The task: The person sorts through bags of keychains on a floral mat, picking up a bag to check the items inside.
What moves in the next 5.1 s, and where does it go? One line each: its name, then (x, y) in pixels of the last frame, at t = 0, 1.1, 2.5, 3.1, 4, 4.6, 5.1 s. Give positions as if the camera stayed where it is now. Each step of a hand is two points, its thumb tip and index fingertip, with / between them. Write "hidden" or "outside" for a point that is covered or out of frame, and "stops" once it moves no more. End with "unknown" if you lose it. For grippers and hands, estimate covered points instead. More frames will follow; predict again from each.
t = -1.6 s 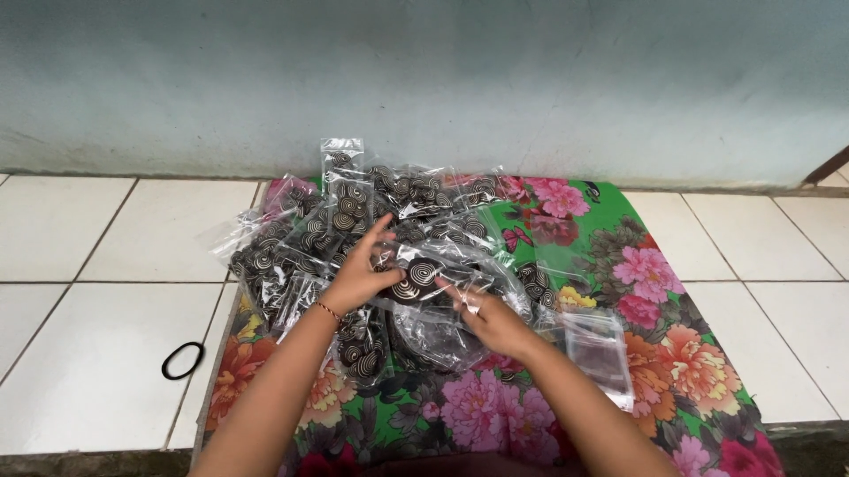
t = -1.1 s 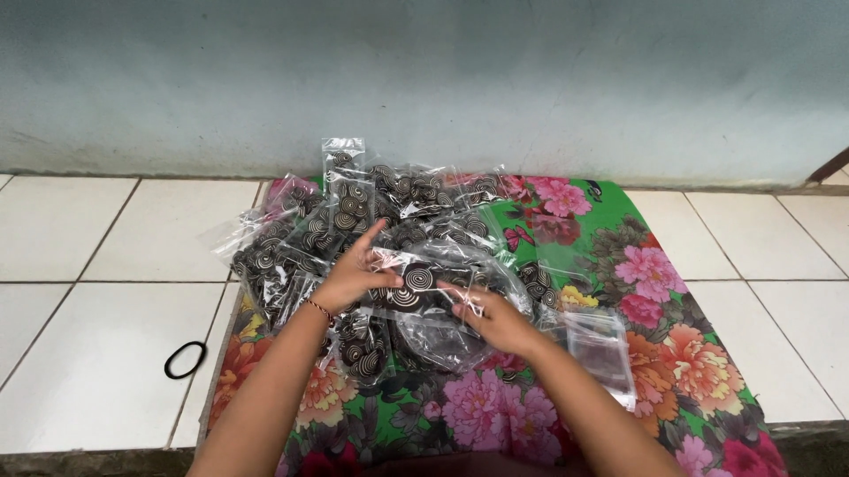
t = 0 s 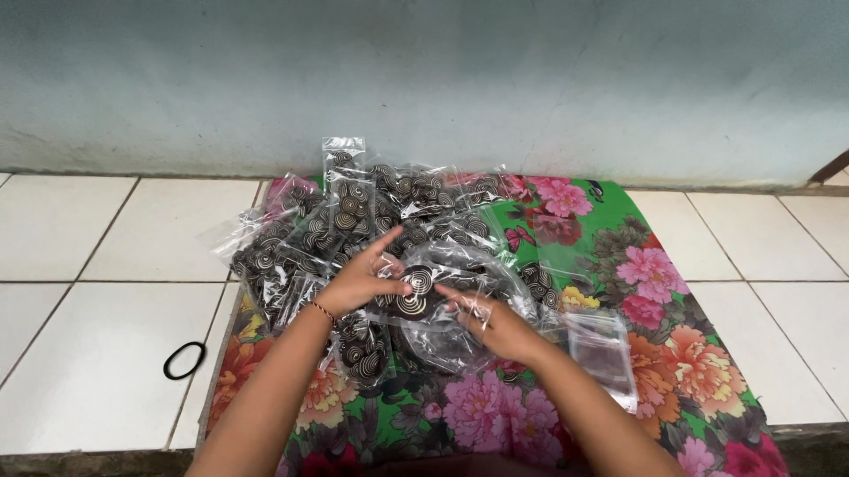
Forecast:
clear zip bag with spiral pieces: (427, 294) (428, 302) (429, 312) (421, 315) stops
left hand: (412, 296)/(400, 228) (432, 288)/(431, 285) (429, 286)/(437, 288) (390, 283)/(395, 274) (440, 297)/(441, 296) (391, 328)/(406, 288) (391, 335)/(404, 301)
right hand: (460, 316)/(438, 283) (455, 316)/(432, 296) (458, 325)/(424, 306) (460, 322)/(427, 303) (455, 327)/(432, 323) (455, 321)/(424, 310) (455, 327)/(427, 324)

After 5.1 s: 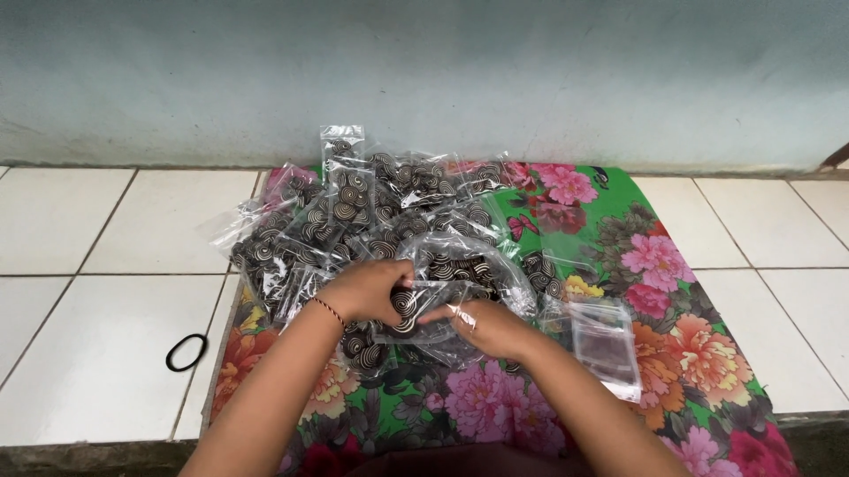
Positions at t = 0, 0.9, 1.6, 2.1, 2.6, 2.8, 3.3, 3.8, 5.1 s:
clear zip bag with spiral pieces: (424, 310) (425, 294) (429, 277) (431, 276) (430, 278) (430, 278) (431, 279) (427, 279) (416, 260)
left hand: (391, 327)/(404, 292) (405, 297)/(386, 280) (404, 280)/(402, 261) (406, 295)/(402, 259) (404, 300)/(400, 263) (405, 297)/(402, 261) (406, 297)/(400, 261) (409, 299)/(407, 260) (391, 256)/(377, 235)
right hand: (457, 318)/(429, 315) (466, 305)/(441, 286) (466, 308)/(435, 289) (465, 312)/(435, 291) (464, 312)/(435, 291) (463, 313)/(434, 291) (464, 315)/(433, 293) (463, 318)/(434, 292) (482, 284)/(477, 273)

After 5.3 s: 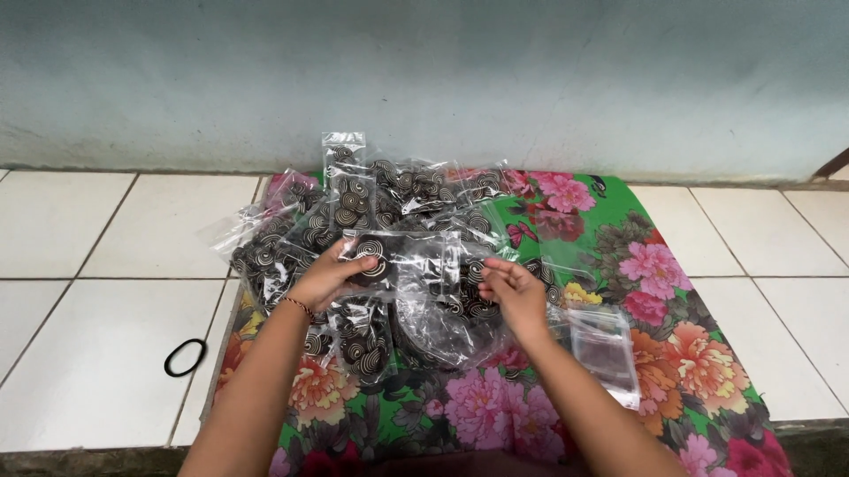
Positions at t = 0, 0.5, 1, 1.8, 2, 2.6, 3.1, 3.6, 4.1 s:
clear zip bag with spiral pieces: (403, 261) (418, 262) (420, 269) (425, 274) (423, 277) (417, 269) (403, 313) stops
dark spiral piece: (475, 274) (467, 281) (450, 289) (418, 294) (414, 296) (415, 283) (399, 317) stops
left hand: (381, 260)/(367, 241) (393, 263)/(378, 241) (395, 267)/(383, 244) (396, 275)/(384, 251) (396, 275)/(383, 251) (416, 294)/(398, 221) (414, 313)/(411, 291) (396, 300)/(413, 288) (391, 303)/(409, 287)
right hand: (491, 279)/(491, 265) (475, 284)/(479, 275) (465, 298)/(466, 287) (468, 318)/(433, 303) (464, 314)/(425, 299) (466, 292)/(453, 280) (472, 314)/(461, 304) (468, 306)/(465, 295) (471, 291)/(471, 276)

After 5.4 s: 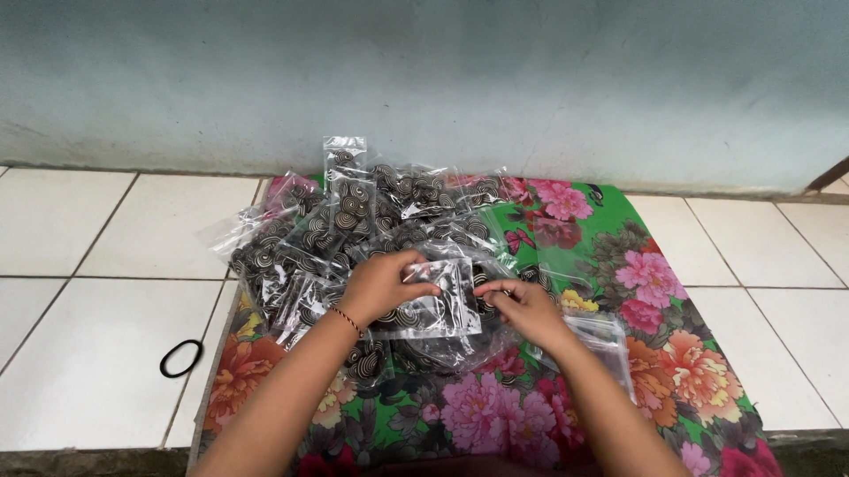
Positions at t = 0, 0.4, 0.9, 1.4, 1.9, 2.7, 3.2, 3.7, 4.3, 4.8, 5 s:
clear zip bag with spiral pieces: (419, 299) (418, 301) (420, 301) (419, 300) (418, 302) (418, 306) (417, 308) (414, 310) (413, 314) (424, 276) (438, 264)
dark spiral piece: (483, 299) (485, 297) (484, 292) (484, 294) (482, 290) (472, 293) (470, 289) (463, 295) (460, 296) (463, 296) (476, 281)
left hand: (438, 295)/(425, 274) (435, 298)/(428, 278) (438, 292)/(446, 274) (434, 283)/(444, 268) (437, 287)/(447, 274) (438, 287)/(446, 271) (438, 288)/(445, 272) (440, 292)/(442, 278) (440, 293)/(443, 281) (434, 279)/(428, 245) (422, 261)/(389, 235)
right hand: (495, 302)/(483, 296) (497, 296)/(486, 289) (496, 293)/(485, 286) (496, 300)/(479, 288) (495, 293)/(481, 283) (473, 293)/(471, 284) (483, 292)/(471, 277) (484, 300)/(463, 280) (465, 303)/(458, 293) (471, 297)/(466, 283) (487, 282)/(487, 270)

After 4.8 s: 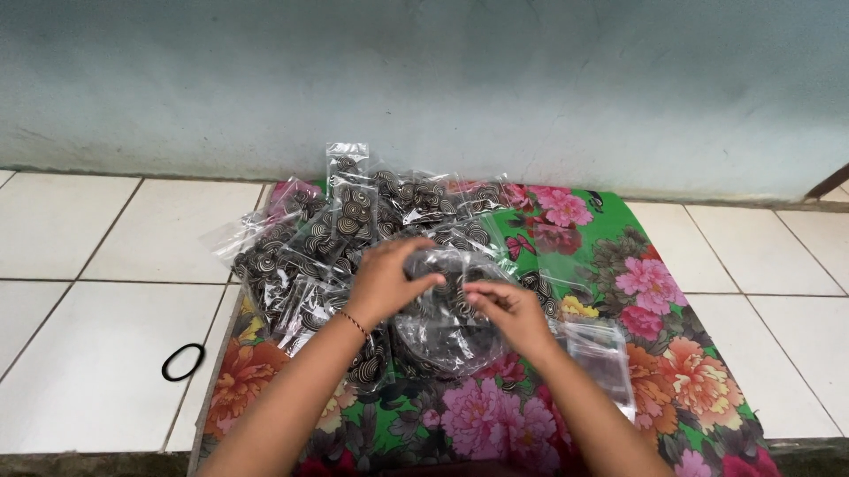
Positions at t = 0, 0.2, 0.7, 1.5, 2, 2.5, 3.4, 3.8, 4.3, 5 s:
clear zip bag with spiral pieces: (427, 281) (440, 269) (431, 277) (434, 270) stops
dark spiral piece: (466, 301) (478, 286) (470, 291) (457, 295) (455, 286) (450, 290) hidden hidden hidden hidden
left hand: (437, 284)/(431, 249) (426, 266)/(392, 240) (407, 279)/(392, 252) (458, 293)/(452, 279) (456, 294)/(455, 290) (458, 302)/(460, 296) (457, 298)/(460, 299) (457, 294)/(461, 298) (461, 304)/(467, 309) (451, 290)/(459, 297)
right hand: (473, 301)/(468, 288) (489, 287)/(489, 275) (486, 297)/(488, 279) (473, 306)/(465, 280) (465, 303)/(461, 289) (471, 317)/(457, 280) (461, 302)/(466, 287) (459, 308)/(454, 280) (464, 312)/(458, 277) (455, 314)/(455, 287)

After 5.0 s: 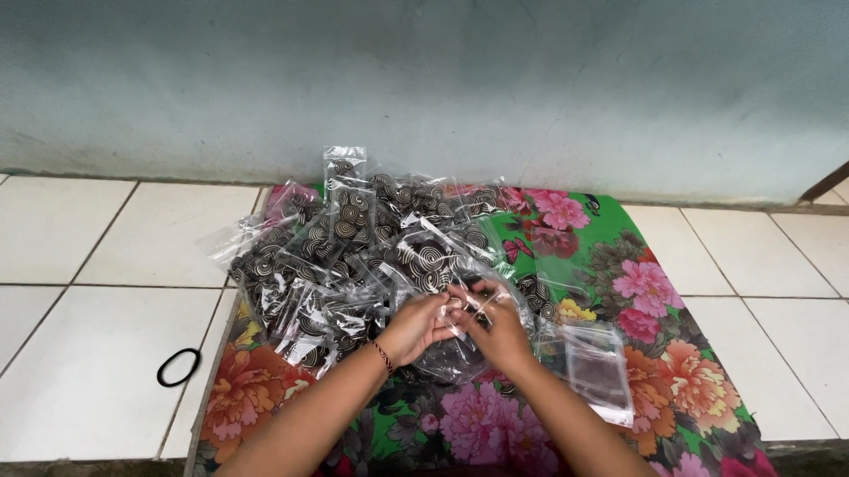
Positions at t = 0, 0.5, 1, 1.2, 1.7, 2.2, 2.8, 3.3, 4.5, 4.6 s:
clear zip bag with spiral pieces: (436, 272) (436, 270) (432, 267) (428, 265) (398, 259) (409, 257) (408, 258) (419, 261) (426, 265) (426, 265)
dark spiral piece: hidden hidden hidden hidden hidden hidden (465, 308) (463, 282) (438, 277) (436, 277)
left hand: (449, 293)/(457, 300) (451, 286)/(461, 293) (445, 282)/(454, 289) (436, 273)/(450, 277) (415, 256)/(429, 261) (436, 273)/(431, 276) (435, 271)/(433, 263) (439, 281)/(437, 265) (448, 291)/(447, 282) (449, 293)/(446, 288)
right hand: (453, 317)/(453, 290) (461, 313)/(455, 283) (465, 310)/(451, 282) (481, 299)/(469, 284) (464, 329)/(461, 305) (458, 331)/(460, 311) (462, 312)/(463, 303) (481, 285)/(476, 277) (460, 304)/(444, 278) (462, 306)/(445, 281)

